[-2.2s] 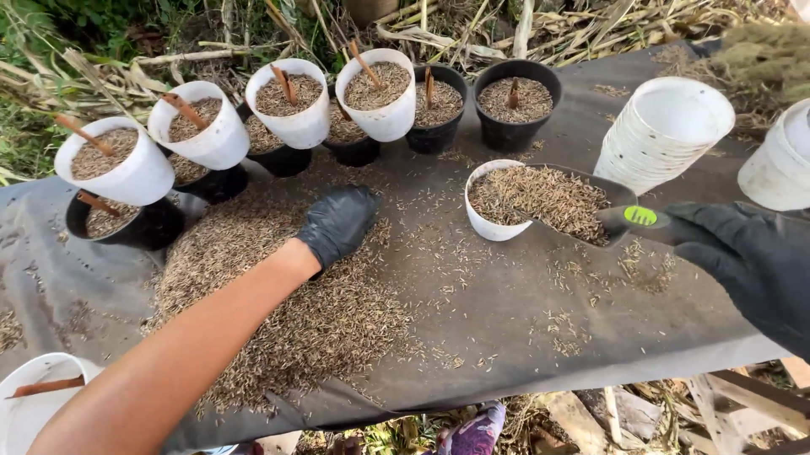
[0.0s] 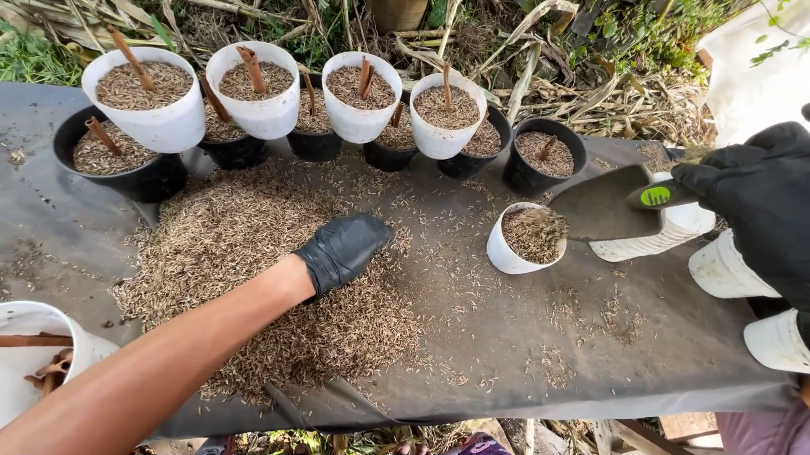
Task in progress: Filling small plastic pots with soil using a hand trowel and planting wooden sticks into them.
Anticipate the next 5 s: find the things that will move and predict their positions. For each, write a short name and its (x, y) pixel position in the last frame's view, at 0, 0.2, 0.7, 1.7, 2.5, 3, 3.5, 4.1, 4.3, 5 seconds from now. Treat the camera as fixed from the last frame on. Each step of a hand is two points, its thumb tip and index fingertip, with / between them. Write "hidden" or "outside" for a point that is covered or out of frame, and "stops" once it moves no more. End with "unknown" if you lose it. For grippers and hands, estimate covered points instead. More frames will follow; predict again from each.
hand trowel with black and green handle: (639, 201) (647, 202) (639, 218) (433, 314) (476, 306) (487, 309) (523, 297) (632, 248) (633, 241) (642, 243)
left hand: (365, 239)/(385, 251) (365, 238)/(389, 243) (363, 241)/(398, 232) (374, 248)/(381, 259) (409, 269)/(422, 255) (426, 290)/(435, 253) (418, 272)/(425, 251) (424, 256)/(424, 249) (472, 264)/(482, 235) (516, 272)/(530, 233)
right hand: (698, 202)/(680, 163) (708, 186)/(694, 170) (703, 227)/(688, 181) (475, 325)/(465, 299) (518, 329)/(512, 299) (529, 333)/(518, 309) (578, 325)/(574, 294) (706, 270)/(689, 237) stops

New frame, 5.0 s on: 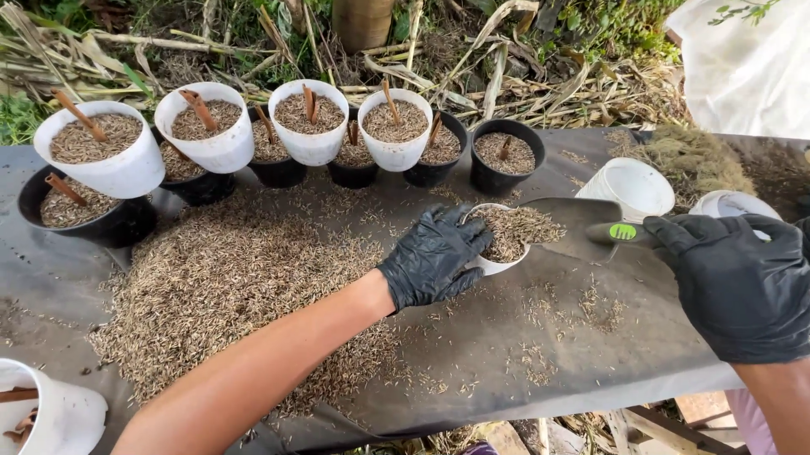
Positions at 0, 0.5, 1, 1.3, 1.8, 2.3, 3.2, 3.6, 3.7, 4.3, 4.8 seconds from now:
hand trowel with black and green handle: (600, 231) (621, 239) (561, 295) (470, 309) (445, 306) (448, 273) (465, 279) (482, 285) (486, 285) (493, 278) (492, 275)
small white plastic pot: (497, 241) (500, 239) (421, 250) (309, 229) (333, 244) (332, 264) (335, 276) (373, 288) (381, 291) (434, 304) (424, 306)
left hand: (482, 274)/(492, 234) (509, 278)/(495, 193) (432, 294)/(419, 205) (352, 263)/(362, 209) (354, 282)/(325, 204) (355, 299)/(302, 218) (361, 327)/(333, 227) (392, 330)/(368, 257) (399, 339)/(383, 266) (434, 351)/(441, 276) (408, 355)/(424, 295)
right hand: (661, 245)/(646, 216) (678, 264)/(679, 233) (613, 319)/(609, 290) (521, 321)/(510, 291) (491, 317)/(481, 289) (492, 284)/(484, 263) (502, 310)/(503, 284) (517, 315)/(520, 291) (523, 315)/(527, 291) (505, 320)/(507, 287) (436, 362)/(435, 318)

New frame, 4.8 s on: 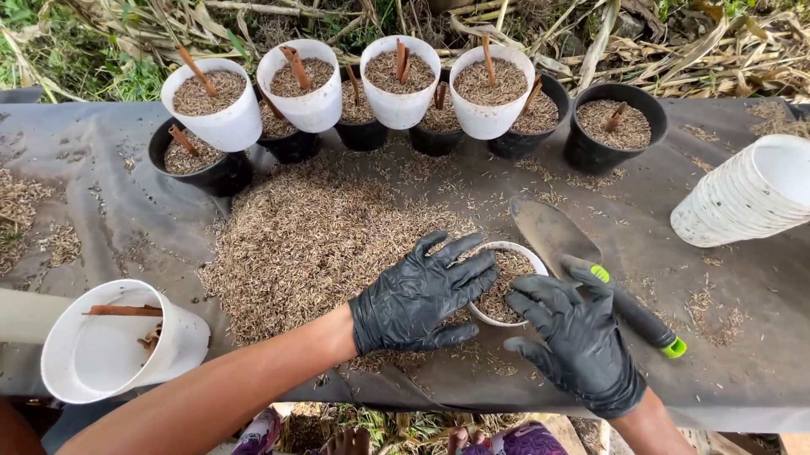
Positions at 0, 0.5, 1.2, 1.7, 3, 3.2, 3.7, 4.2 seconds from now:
reddish-brown wooden stick: (125, 311) (125, 311) (125, 311) (125, 311) (123, 312) (92, 309) (350, 195) (514, 190)
left hand: (476, 330)/(499, 272) (475, 326)/(494, 280) (489, 341)/(521, 290) (482, 347)/(496, 311) (100, 314)/(102, 314) (54, 321)/(58, 302) (349, 183)/(356, 178) (472, 190)/(473, 197)
right hand: (504, 342)/(509, 296) (495, 343)/(498, 289) (493, 183)/(480, 171) (315, 270)/(317, 257) (411, 237)/(406, 230) (417, 229)/(410, 223) (404, 223)/(383, 179) (482, 214)/(482, 198)

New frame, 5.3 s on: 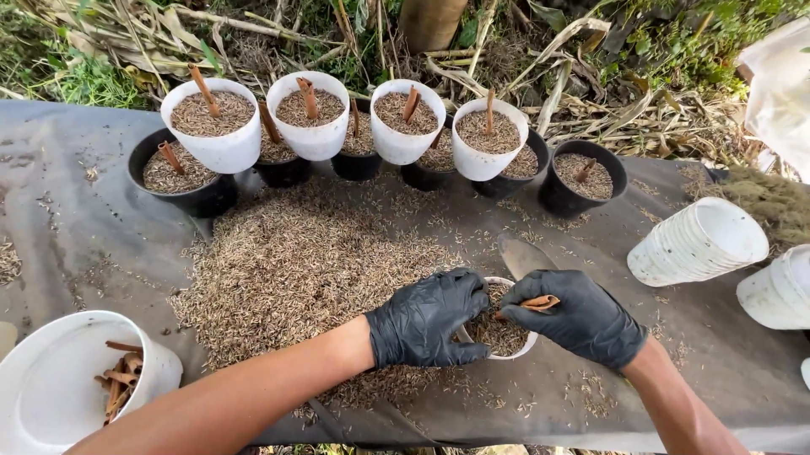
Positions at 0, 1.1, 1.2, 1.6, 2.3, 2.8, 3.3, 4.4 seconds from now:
small white plastic pot: (497, 320) (503, 318) (503, 318) (501, 322) (503, 322) (510, 319) (510, 319) (497, 345)
reddish-brown wooden stick: (532, 305) (523, 314) (522, 314) (511, 320) (519, 320) stops
left hand: (496, 361)/(506, 321) (496, 362)/(509, 306) (495, 363)/(509, 306) (497, 362)/(512, 299) (495, 357)/(513, 287) (503, 264)/(508, 232) (497, 257)/(506, 229) (511, 337)/(528, 305)
right hand: (506, 313)/(504, 300) (508, 326)/(504, 308) (509, 324)/(508, 313) (494, 330)/(499, 323) (508, 340)/(507, 304) (296, 420)/(277, 346) (288, 423)/(247, 410) (441, 323)/(411, 294)

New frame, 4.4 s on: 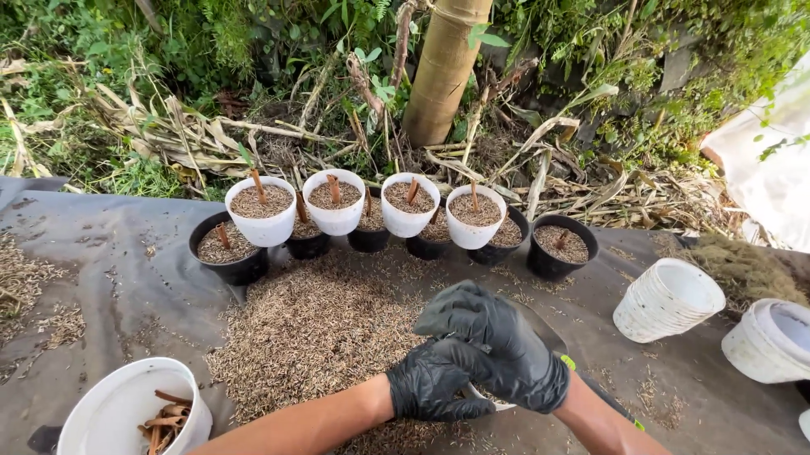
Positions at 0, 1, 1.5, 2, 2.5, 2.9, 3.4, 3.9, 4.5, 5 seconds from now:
small white plastic pot: (491, 389) (500, 375) stops
left hand: (499, 378)/(513, 351) (497, 392)/(499, 364) (520, 380)/(511, 353) (504, 374)/(502, 365) (500, 381)/(491, 367) (492, 420)/(507, 385) (486, 412)/(488, 380) (484, 412)/(487, 365) (482, 415)/(494, 372) (496, 422)/(517, 380)
right hand: (436, 350)/(414, 332) (527, 379)/(514, 375) (504, 381)/(492, 371) (501, 389)/(502, 375) (500, 398)/(508, 361) (495, 397)/(492, 366) (506, 380)/(503, 376) (512, 381)/(509, 381) (530, 380)/(506, 387) (525, 380)/(504, 394)

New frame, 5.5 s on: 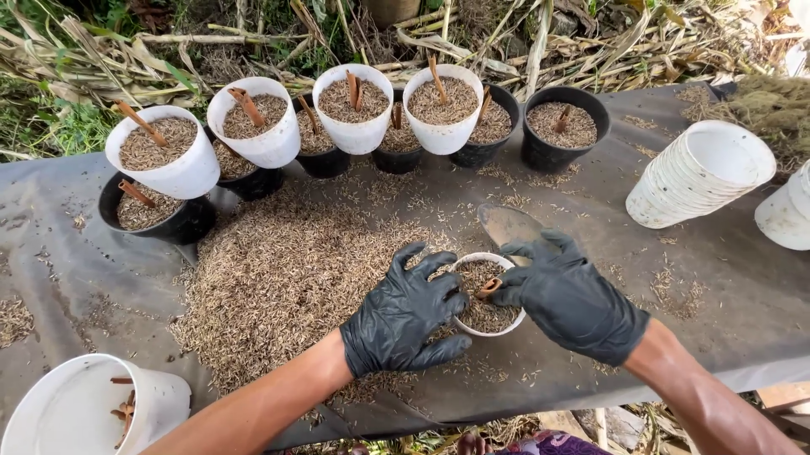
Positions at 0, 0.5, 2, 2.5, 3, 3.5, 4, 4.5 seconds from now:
left hand: (468, 345)/(462, 310) (477, 326)/(480, 278) (478, 357)/(498, 315) (482, 366)/(477, 327) (477, 356)/(496, 316) (475, 331)/(490, 286) (490, 335)/(483, 275) (483, 336)/(485, 272)
right hand: (524, 293)/(487, 303) (505, 302)/(513, 305) (526, 309)/(491, 333) (532, 311)/(500, 321) (509, 293)/(485, 309) (532, 295)/(503, 297) (526, 286)/(506, 292) (515, 296)/(503, 286)

